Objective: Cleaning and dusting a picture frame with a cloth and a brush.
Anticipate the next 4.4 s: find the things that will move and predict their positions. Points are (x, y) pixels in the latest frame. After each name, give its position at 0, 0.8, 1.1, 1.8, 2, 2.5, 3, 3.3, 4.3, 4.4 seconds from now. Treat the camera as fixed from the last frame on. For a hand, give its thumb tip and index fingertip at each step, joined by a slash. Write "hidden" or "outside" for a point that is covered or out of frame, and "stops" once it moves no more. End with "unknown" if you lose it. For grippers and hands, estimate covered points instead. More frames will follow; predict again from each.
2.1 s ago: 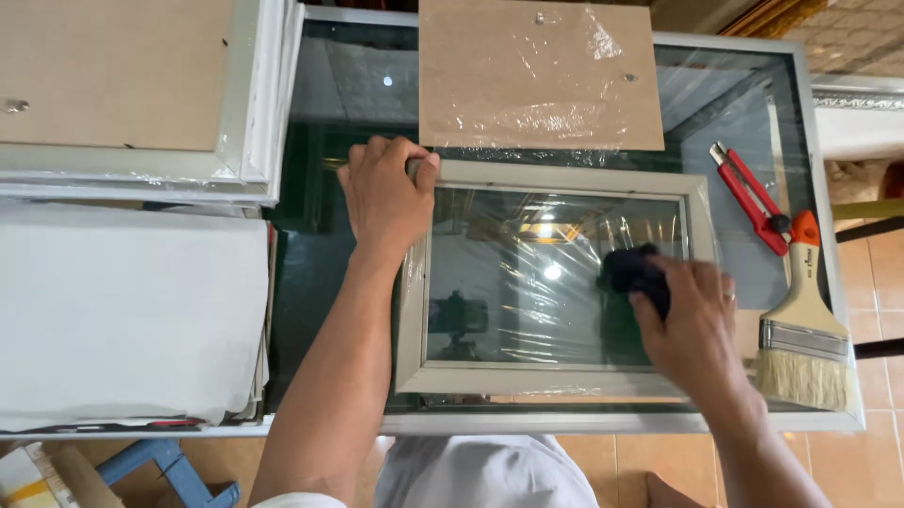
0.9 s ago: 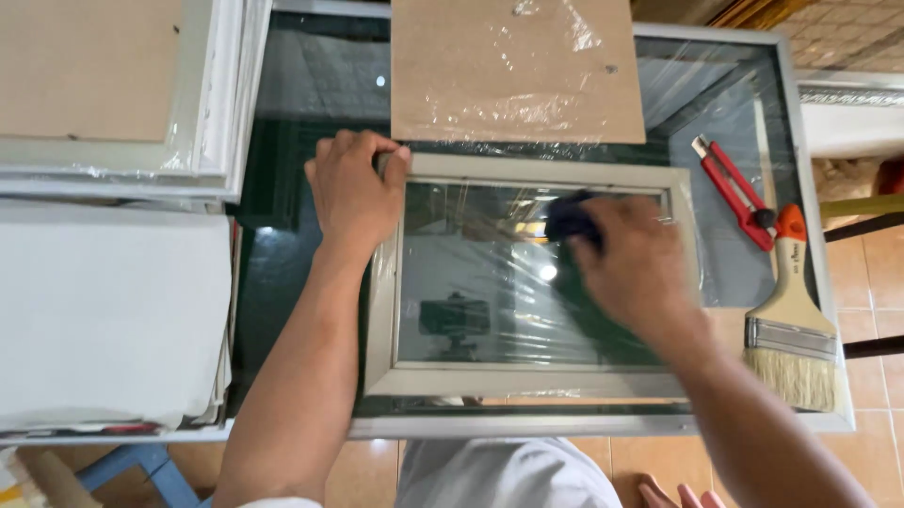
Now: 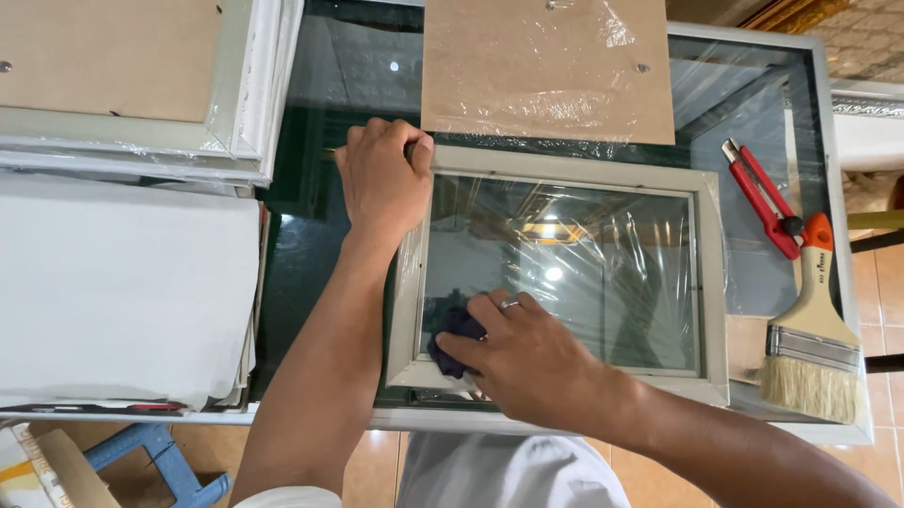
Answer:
dark navy cloth: (458, 341) (676, 201) (663, 276) (460, 281) (644, 269) (444, 226) (594, 216) (471, 193) (460, 277) (514, 315)
right hand: (472, 365)/(439, 334) (686, 215)/(684, 197) (672, 298)/(664, 262) (459, 296)/(448, 286) (645, 288)/(640, 266) (452, 251)/(442, 217) (582, 241)/(596, 200) (481, 218)/(469, 181) (469, 302)/(448, 273) (528, 340)/(500, 313)

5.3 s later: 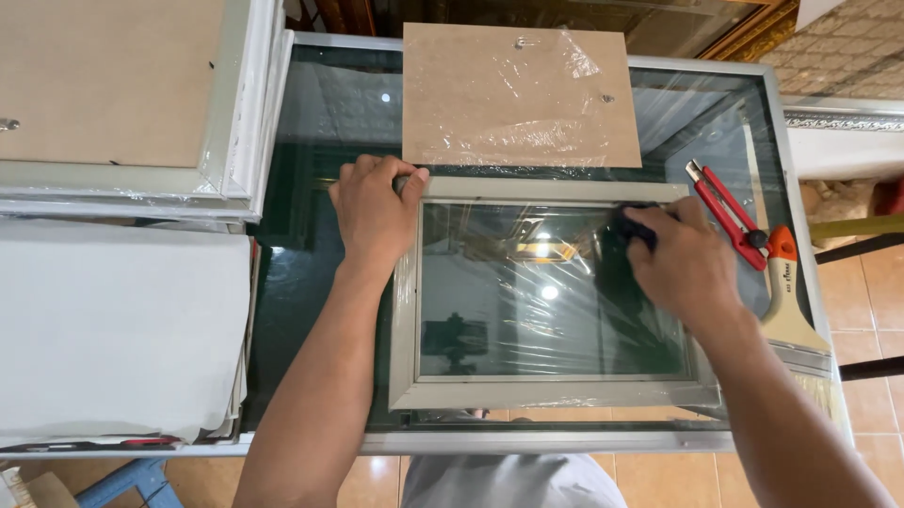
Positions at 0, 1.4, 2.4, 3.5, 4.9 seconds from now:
dark navy cloth: (634, 226) (433, 313) (573, 262) (642, 250) (442, 211)
right hand: (637, 249)/(628, 216) (444, 339)/(416, 317) (561, 276)/(563, 261) (644, 259)/(646, 243) (450, 229)/(439, 211)

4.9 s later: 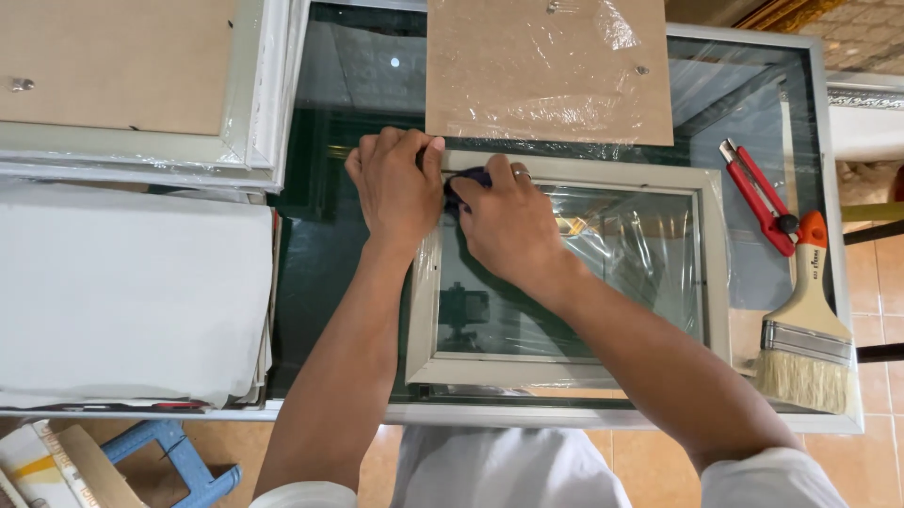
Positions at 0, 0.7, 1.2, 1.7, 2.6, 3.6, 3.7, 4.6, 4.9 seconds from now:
dark navy cloth: (463, 188) (463, 216) (661, 208) (675, 314) (593, 245) (458, 193) (525, 199) (668, 217) (503, 197)
right hand: (471, 207)/(460, 187) (467, 227)/(454, 213) (676, 214)/(669, 200) (688, 359)/(665, 288) (572, 263)/(580, 230) (459, 214)/(463, 197) (529, 210)/(534, 193) (664, 233)/(682, 211) (499, 219)/(506, 199)

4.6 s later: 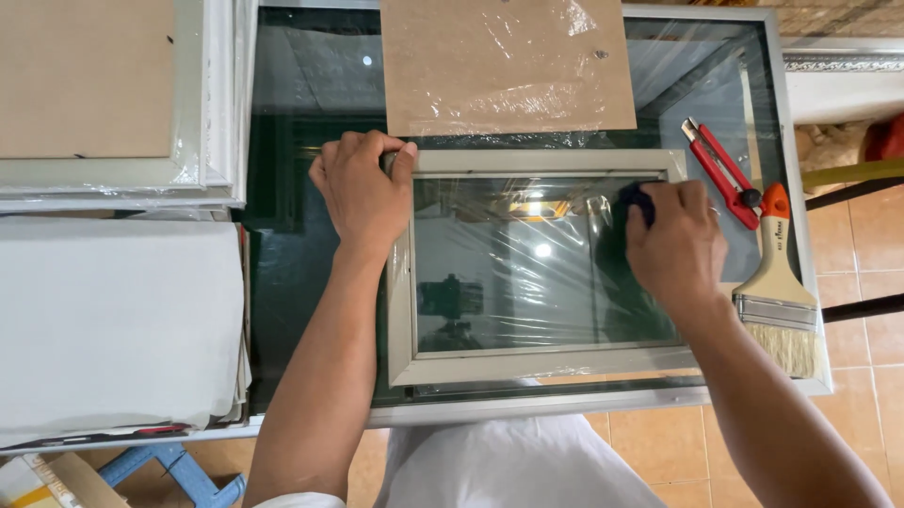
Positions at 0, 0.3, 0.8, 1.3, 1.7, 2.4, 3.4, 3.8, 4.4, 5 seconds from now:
dark navy cloth: (637, 202) (471, 195) (631, 210) (543, 211) (451, 222) (473, 242) (569, 271) (453, 280) (424, 300) (613, 196)
right hand: (634, 217)/(649, 195) (469, 217)/(475, 197) (625, 226)/(642, 206) (540, 231)/(543, 210) (450, 248)/(454, 223) (462, 269)/(465, 238) (564, 290)/(569, 262) (462, 301)/(460, 263) (440, 310)/(428, 300) (626, 213)/(619, 190)

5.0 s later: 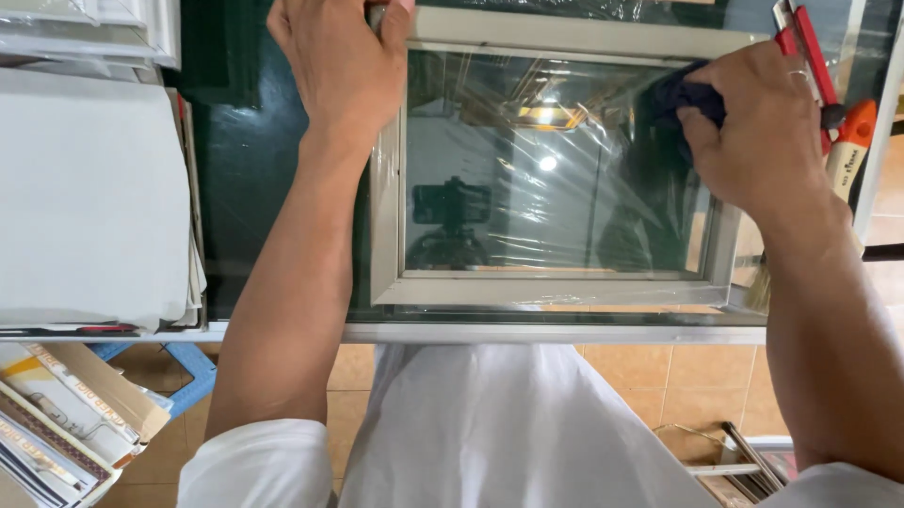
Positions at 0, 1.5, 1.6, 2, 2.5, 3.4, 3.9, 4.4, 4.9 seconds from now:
dark navy cloth: (686, 97) outside stops
wide paintbrush with orange-tipped handle: (845, 169) hidden (897, 122) (492, 91) (890, 86) (870, 218) (761, 230) outside outside
left hand: (400, 6)/(402, 12) (388, 169)/(368, 113) (400, 178)/(383, 115) (388, 174)/(374, 110) (391, 174)/(372, 107) (402, 173)/(379, 106) (399, 177)/(369, 105) stops

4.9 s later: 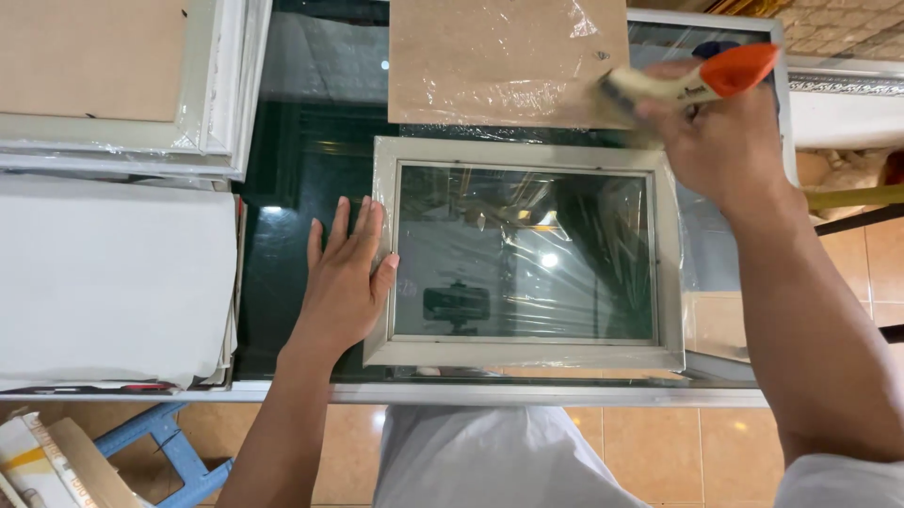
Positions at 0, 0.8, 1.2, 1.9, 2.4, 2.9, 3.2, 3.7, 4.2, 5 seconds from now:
wide paintbrush with orange-tipped handle: (678, 90) (451, 317) (426, 290) (424, 381) (466, 375) (515, 354) (699, 157) (615, 216) (634, 295) (605, 214)
left hand: (392, 256)/(375, 203) (377, 253)/(368, 200) (378, 253)/(366, 201) (389, 256)/(372, 203) (390, 261)/(373, 207) (385, 265)/(371, 209) (387, 264)/(372, 209) (581, 296)/(594, 212) (634, 280)/(668, 281) (614, 215)/(635, 205)
right hand: (643, 125)/(642, 89) (454, 348)/(432, 329) (439, 311)/(421, 287) (441, 382)/(417, 355) (475, 369)/(456, 345) (537, 357)/(516, 326) (689, 175)/(692, 149) (617, 219)/(628, 196) (759, 171)/(688, 133) (619, 161)/(624, 147)

